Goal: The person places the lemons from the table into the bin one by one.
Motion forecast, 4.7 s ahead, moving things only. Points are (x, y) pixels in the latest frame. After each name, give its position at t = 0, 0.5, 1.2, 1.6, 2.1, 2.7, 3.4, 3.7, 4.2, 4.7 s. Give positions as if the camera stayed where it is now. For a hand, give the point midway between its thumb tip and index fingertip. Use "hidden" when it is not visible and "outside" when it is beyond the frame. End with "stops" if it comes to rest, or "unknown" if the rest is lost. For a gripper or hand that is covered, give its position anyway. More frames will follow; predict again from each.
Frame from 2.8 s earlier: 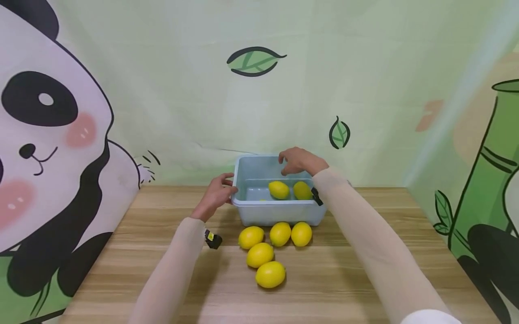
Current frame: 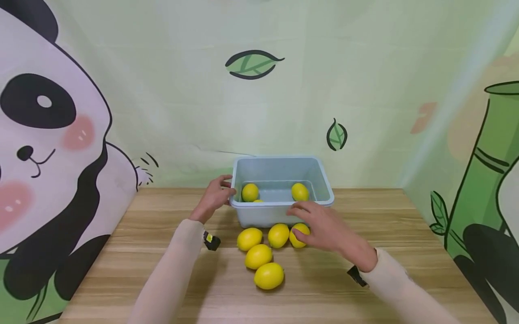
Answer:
yellow lemon: (299, 235) (299, 235) (299, 237) (300, 242) (299, 252) (299, 251) (297, 237) (298, 226) (300, 215) (299, 198)
right hand: (285, 218) (288, 230) (289, 234) (287, 238) (286, 251) (285, 248) (282, 235) (282, 225) (284, 216) (283, 199)

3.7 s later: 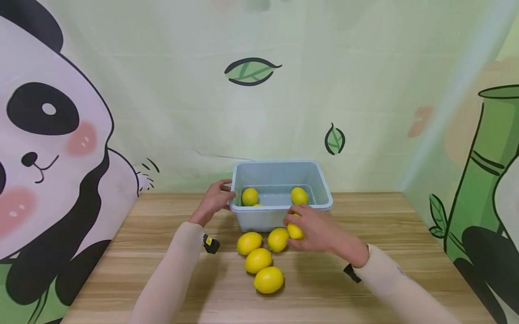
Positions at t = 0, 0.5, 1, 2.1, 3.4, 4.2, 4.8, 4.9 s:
yellow lemon: (297, 229) (299, 218) (297, 201) (282, 170) (276, 170) (276, 202) stops
right hand: (281, 229) (283, 219) (282, 202) (271, 175) (267, 178) (267, 180) (269, 178) (271, 177)

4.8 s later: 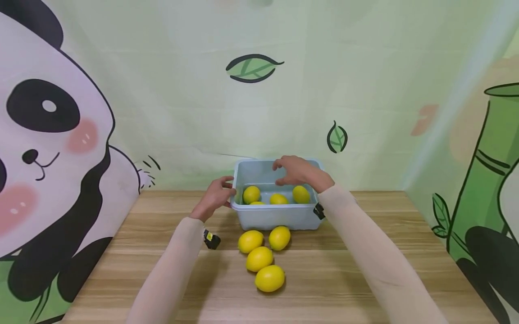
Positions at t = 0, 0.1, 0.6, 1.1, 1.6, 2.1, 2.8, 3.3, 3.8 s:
right hand: (271, 177) (272, 175) (286, 175) (306, 176) (318, 177) (320, 181) stops

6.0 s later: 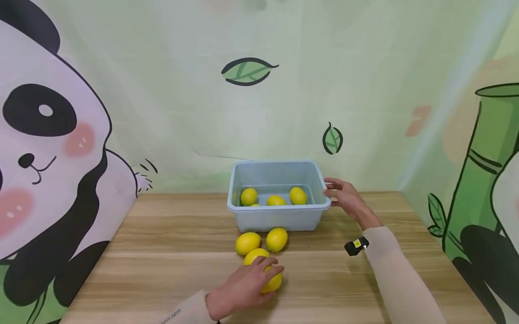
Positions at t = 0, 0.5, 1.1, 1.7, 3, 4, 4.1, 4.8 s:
yellow lemon: (269, 280) (272, 286) (271, 288) (271, 287) (266, 235) (264, 198) (263, 196) (261, 181)
left hand: (275, 273) (277, 280) (276, 284) (276, 281) (271, 233) (268, 200) (269, 197) (265, 183)

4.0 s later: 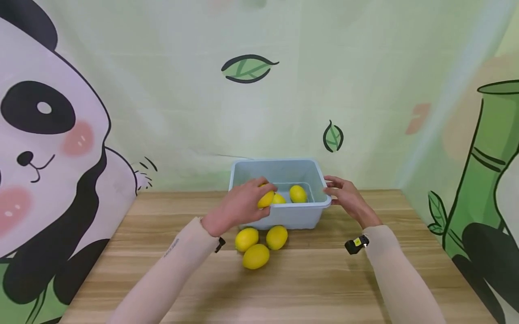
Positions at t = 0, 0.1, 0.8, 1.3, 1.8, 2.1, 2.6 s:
yellow lemon: (264, 196) (264, 194) (261, 179) (263, 171) (265, 167) stops
left hand: (269, 198) (269, 195) (265, 181) (267, 174) (267, 170) stops

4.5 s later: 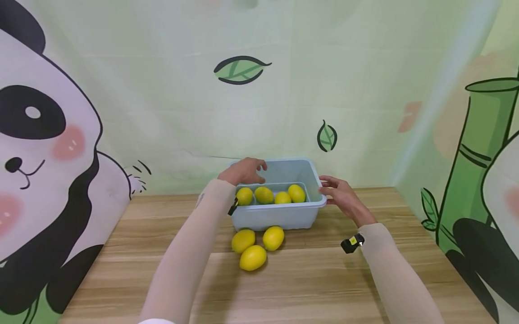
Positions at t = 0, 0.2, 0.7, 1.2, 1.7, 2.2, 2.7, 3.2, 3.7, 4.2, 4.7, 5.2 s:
left hand: (262, 175) (262, 175) (263, 177) (265, 186) (270, 194) (266, 212) (262, 229) (261, 241) (261, 247) (262, 252) (262, 259) (261, 262)

